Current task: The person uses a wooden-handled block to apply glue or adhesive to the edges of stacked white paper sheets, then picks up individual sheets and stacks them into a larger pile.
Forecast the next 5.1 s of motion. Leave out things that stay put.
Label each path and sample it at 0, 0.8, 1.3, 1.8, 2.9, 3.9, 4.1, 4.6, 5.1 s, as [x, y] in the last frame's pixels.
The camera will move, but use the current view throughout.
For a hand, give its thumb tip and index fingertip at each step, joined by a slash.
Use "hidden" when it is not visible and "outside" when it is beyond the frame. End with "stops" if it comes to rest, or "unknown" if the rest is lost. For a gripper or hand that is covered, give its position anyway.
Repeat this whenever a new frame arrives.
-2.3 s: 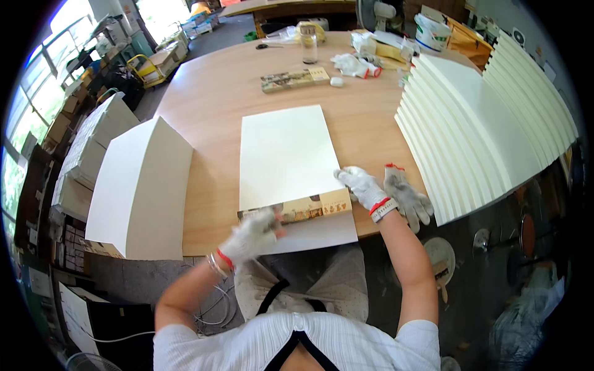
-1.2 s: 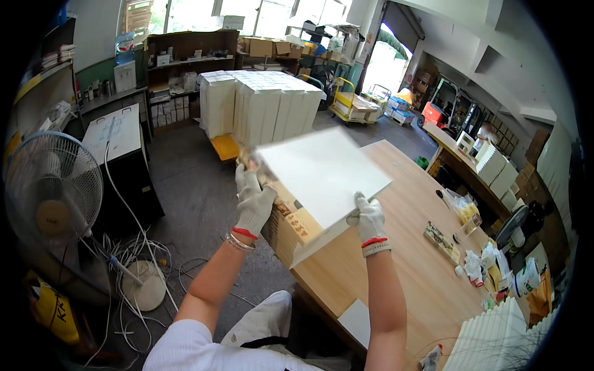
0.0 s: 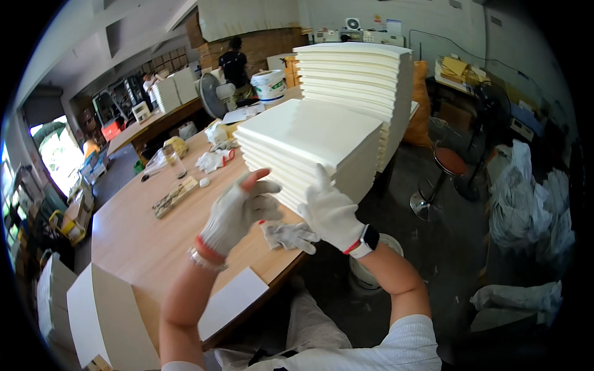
white paper pad: [311, 130] [319, 122] [314, 126] [317, 128] [317, 121] [206, 255] [212, 262] stops
left hand: [249, 176]/[269, 174] [295, 120]/[314, 129] [303, 145]/[307, 148] [321, 161]/[319, 130] [291, 130]/[309, 137] [176, 282]/[178, 268] [186, 289]/[187, 285] [185, 296]/[180, 295] [215, 339]/[195, 323]
right hand: [306, 209]/[315, 200] [316, 207]/[322, 203] [343, 172]/[341, 171] [348, 175]/[347, 174] [371, 141]/[368, 137] [241, 237]/[241, 241] [242, 249]/[244, 252] [244, 253]/[244, 252] [244, 254]/[249, 254]

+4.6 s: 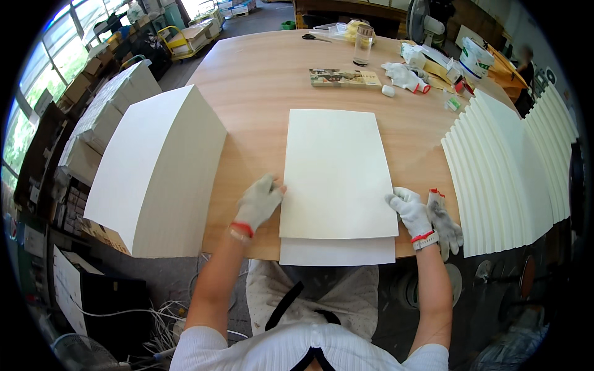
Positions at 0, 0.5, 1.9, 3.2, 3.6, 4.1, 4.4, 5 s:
white paper pad: [336, 173] [360, 174] [379, 192] [381, 193] [367, 168] [384, 178] [380, 184] [323, 189]
printed paper header strip with white back: [337, 250] [337, 250] [345, 250] [342, 228] [353, 226] [348, 228] [352, 228] [309, 222]
grey work glove with red cuff: [445, 224] [445, 224] [445, 224] [445, 224] [306, 243] [420, 228] [445, 228] [445, 228]
left hand: [285, 190]/[276, 182] [279, 256]/[274, 228] [300, 261]/[313, 220] [317, 216]/[356, 217] [323, 217]/[368, 220] [311, 220]/[364, 222] [318, 217]/[345, 200] [293, 207]/[296, 216]
right hand: [387, 196]/[383, 193] [385, 197]/[385, 198] [380, 223]/[378, 220] [397, 209]/[403, 197] [301, 250]/[304, 241] [424, 230]/[426, 225] [393, 198]/[395, 199] [371, 157]/[365, 155]

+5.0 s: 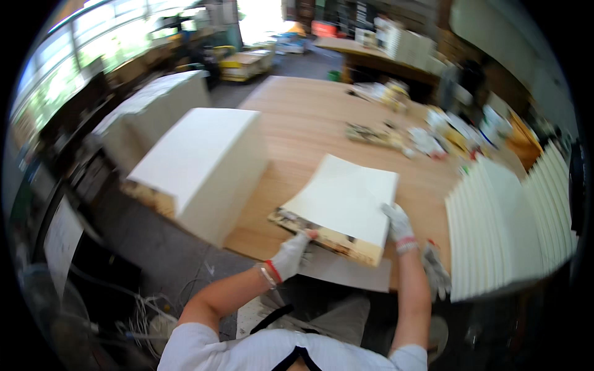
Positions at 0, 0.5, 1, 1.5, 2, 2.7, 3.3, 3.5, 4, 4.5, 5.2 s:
white paper pad: [343, 206] [209, 144] [190, 150] [202, 144] stops
white paper pad: [515, 218] [515, 218] [515, 218] [515, 218] [517, 225] [517, 224] [516, 221] [512, 212] [405, 202] [356, 214] [355, 217]
printed paper header strip with white back: [325, 237] [162, 199] [164, 188] [152, 190] stops
left hand: [313, 227]/[313, 236] [159, 176]/[143, 164] [148, 179]/[131, 179] [319, 232]/[333, 220] [498, 253]/[514, 246] [500, 247]/[526, 218] [513, 218]/[514, 229] [506, 208]/[506, 211] [360, 186]/[370, 181] [316, 211]/[316, 209] [291, 264]/[294, 240]
right hand: [383, 204]/[379, 203] [278, 131]/[279, 129] [231, 136]/[245, 144] [418, 254]/[416, 243] [470, 315]/[480, 304] [514, 295]/[510, 289] [465, 318]/[450, 311] [455, 311]/[440, 306] [469, 234]/[450, 232] [395, 237]/[391, 237] [391, 238]/[389, 242]

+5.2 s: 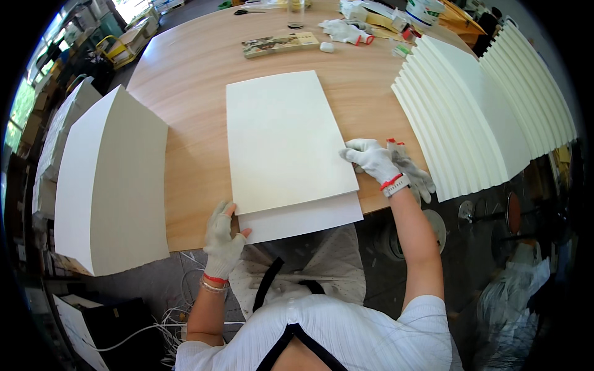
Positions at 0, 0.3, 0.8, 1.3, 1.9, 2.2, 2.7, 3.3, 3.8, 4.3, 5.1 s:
white paper pad: [288, 144] [288, 143] [286, 140] [295, 139] [295, 138] [288, 137] [289, 138] [287, 132] [291, 134] [292, 138] [221, 142]
printed paper header strip with white back: [301, 218] [301, 218] [301, 218] [307, 214] [309, 209] [290, 193] [292, 188] [309, 188] [313, 189] [299, 190] [215, 208]
grey work glove with red cuff: [414, 173] [414, 173] [414, 173] [414, 173] [414, 173] [414, 173] [414, 173] [272, 214] [264, 215] [400, 166] [400, 166]
left hand: [243, 231]/[231, 205] [245, 231]/[231, 207] [268, 234]/[262, 188] [271, 246]/[273, 192] [260, 225]/[264, 197] [247, 197]/[243, 200] [252, 185]/[264, 140] [275, 189]/[322, 183] [263, 188]/[317, 186] [266, 188]/[278, 161] [217, 208]/[214, 193]
right hand: [340, 152]/[340, 156] [339, 153]/[341, 157] [338, 179]/[339, 174] [349, 173]/[340, 174] [346, 175]/[338, 175] [330, 183]/[336, 174] [334, 175]/[342, 160] [272, 221]/[271, 213] [272, 225]/[274, 221] [347, 152]/[348, 154] [297, 109]/[290, 99]

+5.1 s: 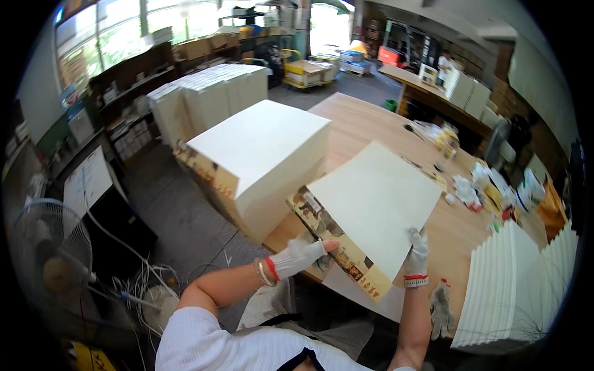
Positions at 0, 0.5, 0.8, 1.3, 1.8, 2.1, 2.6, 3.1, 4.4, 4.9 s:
white paper pad: [369, 213] [252, 144] [249, 142] [260, 146] [257, 135] stops
printed paper header strip with white back: [339, 244] [210, 170] [208, 165] [217, 165] [211, 161] stops
left hand: [338, 245]/[333, 237] [206, 157]/[180, 149] [204, 157]/[181, 150] [182, 152]/[181, 149] [224, 198]/[202, 183] [183, 167]/[187, 165] [198, 187]/[196, 181] [262, 248]/[238, 228] [228, 216]/[226, 208] [175, 194]/[183, 188]
right hand: [413, 228]/[411, 219] [298, 134]/[308, 144] [296, 138]/[311, 150] [356, 111]/[346, 112] [356, 117]/[345, 117] [387, 139]/[375, 139] [481, 268]/[472, 263] [470, 324]/[463, 314] [439, 338]/[432, 329] [435, 331]/[426, 325]

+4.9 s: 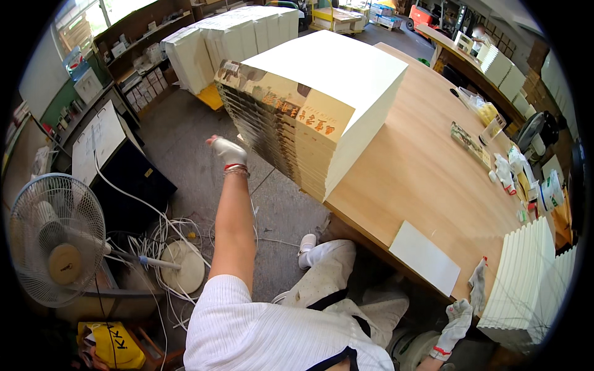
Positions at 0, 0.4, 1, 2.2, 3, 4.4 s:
round white bucket lid: hidden hidden [422, 357] [422, 357] [423, 356] [433, 339]
left hand: [206, 141]/[213, 133] [231, 132]/[253, 121] [237, 148]/[245, 144] [350, 272]/[346, 270] [399, 353]/[404, 352] [410, 342]/[411, 336]
right hand: [470, 309]/[463, 301] [466, 317]/[460, 309] [451, 357]/[443, 354] outside [418, 367]/[414, 368] outside

